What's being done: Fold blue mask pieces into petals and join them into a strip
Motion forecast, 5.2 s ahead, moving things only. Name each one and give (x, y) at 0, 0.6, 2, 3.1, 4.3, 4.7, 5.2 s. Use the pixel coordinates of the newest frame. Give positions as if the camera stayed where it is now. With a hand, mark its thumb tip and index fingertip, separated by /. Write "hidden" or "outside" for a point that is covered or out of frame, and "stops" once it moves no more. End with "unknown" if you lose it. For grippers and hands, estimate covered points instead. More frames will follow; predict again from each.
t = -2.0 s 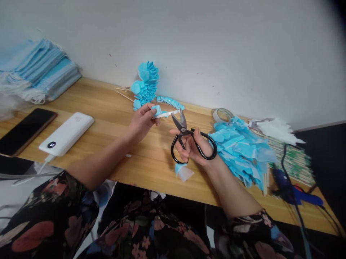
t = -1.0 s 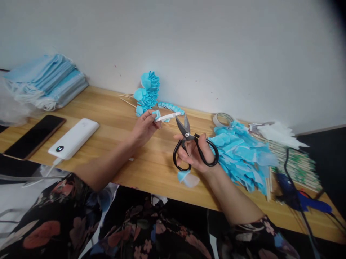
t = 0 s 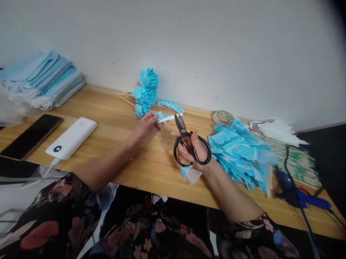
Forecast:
black-handled scissors: (188, 141) (184, 146) (203, 128) (190, 141) (194, 138) (192, 140) (184, 147)
thin white tape ring: (167, 119) (169, 119) (177, 126) (172, 122) (170, 121) (169, 119) (160, 115)
folded blue mask petal: (159, 116) (160, 116) (167, 127) (163, 118) (161, 117) (160, 116) (155, 111)
left hand: (163, 112)/(156, 118) (163, 115)/(157, 116) (172, 127)/(165, 126) (166, 115)/(159, 120) (163, 115)/(157, 119) (164, 114)/(157, 117) (158, 109)/(153, 113)
right hand: (191, 129)/(169, 137) (188, 141)/(165, 141) (187, 130)/(194, 119) (206, 128)/(175, 139) (201, 122)/(180, 137) (201, 120)/(180, 138) (184, 135)/(177, 138)

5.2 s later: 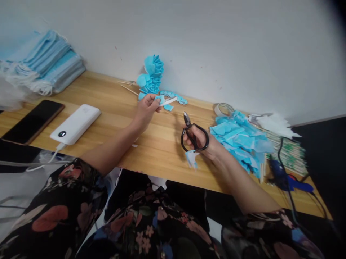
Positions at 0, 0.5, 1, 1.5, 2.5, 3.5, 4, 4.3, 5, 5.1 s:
black-handled scissors: (191, 132) (188, 136) (183, 139) stops
thin white tape ring: (168, 101) (172, 108) (170, 116) (161, 125) (165, 127) stops
folded blue mask petal: (160, 99) (167, 107) (169, 108) (165, 105) (171, 114) (177, 123) stops
left hand: (163, 97)/(158, 102) (167, 106)/(165, 107) (167, 107)/(165, 109) (163, 106)/(161, 107) (170, 113)/(169, 114) (177, 124)/(174, 125) stops
right hand: (190, 123)/(181, 127) (192, 131)/(194, 140) (174, 120)/(173, 124) (169, 125)/(166, 124) (185, 120)/(184, 123) (186, 121)/(181, 120) (179, 125)/(176, 125) stops

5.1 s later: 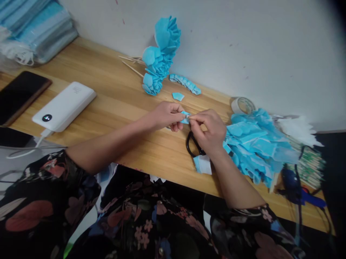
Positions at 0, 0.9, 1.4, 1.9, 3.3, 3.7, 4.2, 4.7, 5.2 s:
folded blue mask petal: (185, 117) (187, 119) (193, 113) (190, 111) (183, 101) (184, 103) (188, 110) (189, 118) (189, 117)
left hand: (187, 118)/(184, 120) (190, 120)/(185, 120) (196, 126)/(190, 122) (187, 116)/(181, 117) (183, 105)/(178, 107) (185, 108)/(181, 108) (187, 114)/(187, 115) (188, 121)/(188, 123) (187, 120)/(188, 122)
right hand: (191, 119)/(187, 121) (187, 120)/(188, 108) (195, 113)/(195, 101) (192, 116)/(190, 103) (193, 120)/(189, 120) (194, 118)/(191, 119) (207, 112)/(202, 112) (198, 116)/(194, 116) (199, 116)/(194, 116)

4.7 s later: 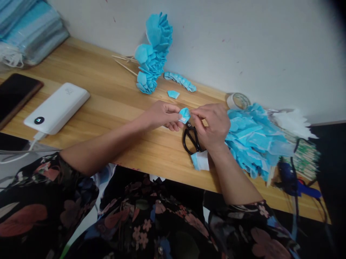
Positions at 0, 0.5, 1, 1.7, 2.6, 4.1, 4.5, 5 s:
folded blue mask petal: (184, 115) (184, 114) (183, 113) (183, 109) (187, 112) (189, 118) (188, 109) (184, 114)
left hand: (184, 118)/(183, 120) (183, 117)/(183, 120) (184, 116)/(182, 119) (182, 111)/(179, 116) (184, 111)/(184, 109) (183, 122)/(179, 122) (182, 114)/(176, 115) (184, 105)/(179, 111)
right hand: (193, 113)/(189, 113) (193, 113)/(189, 113) (190, 115)/(185, 113) (192, 115)/(185, 110) (186, 115)/(188, 99) (187, 113)/(187, 102) (194, 106)/(191, 99) (184, 116)/(187, 99)

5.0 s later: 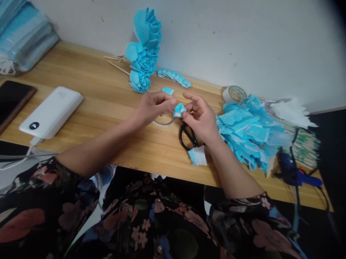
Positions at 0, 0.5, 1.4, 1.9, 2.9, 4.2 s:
folded blue mask petal: (179, 110) (175, 114) (175, 110) (177, 113) (177, 113) (168, 101)
left hand: (178, 101)/(174, 108) (177, 111)/(173, 113) (177, 108)/(172, 111) (179, 111)/(175, 114) (178, 110)/(174, 113) (173, 91)/(164, 100)
right hand: (179, 113)/(181, 96) (175, 115)/(177, 96) (180, 111)/(180, 117) (180, 114)/(182, 119) (182, 114)/(180, 119) (179, 93)/(177, 101)

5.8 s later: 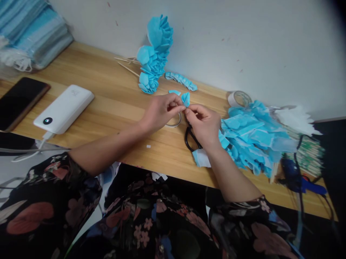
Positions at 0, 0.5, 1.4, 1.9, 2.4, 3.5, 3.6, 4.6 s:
folded blue mask petal: (186, 99) (186, 100) (189, 99) (187, 100) (183, 103) (187, 102) (186, 98) (163, 53)
left hand: (184, 108)/(180, 110) (181, 108)/(180, 110) (181, 104)/(179, 105) (181, 107)/(177, 109) (182, 110)/(179, 112) (182, 108)/(180, 111) (180, 104)/(177, 107) (164, 61)/(155, 72)
right hand: (186, 110)/(183, 114) (186, 110)/(182, 113) (186, 106)/(187, 112) (189, 106)/(186, 109) (187, 109)/(183, 112) (192, 104)/(190, 108) (197, 101)/(194, 106) (161, 106)/(158, 113)

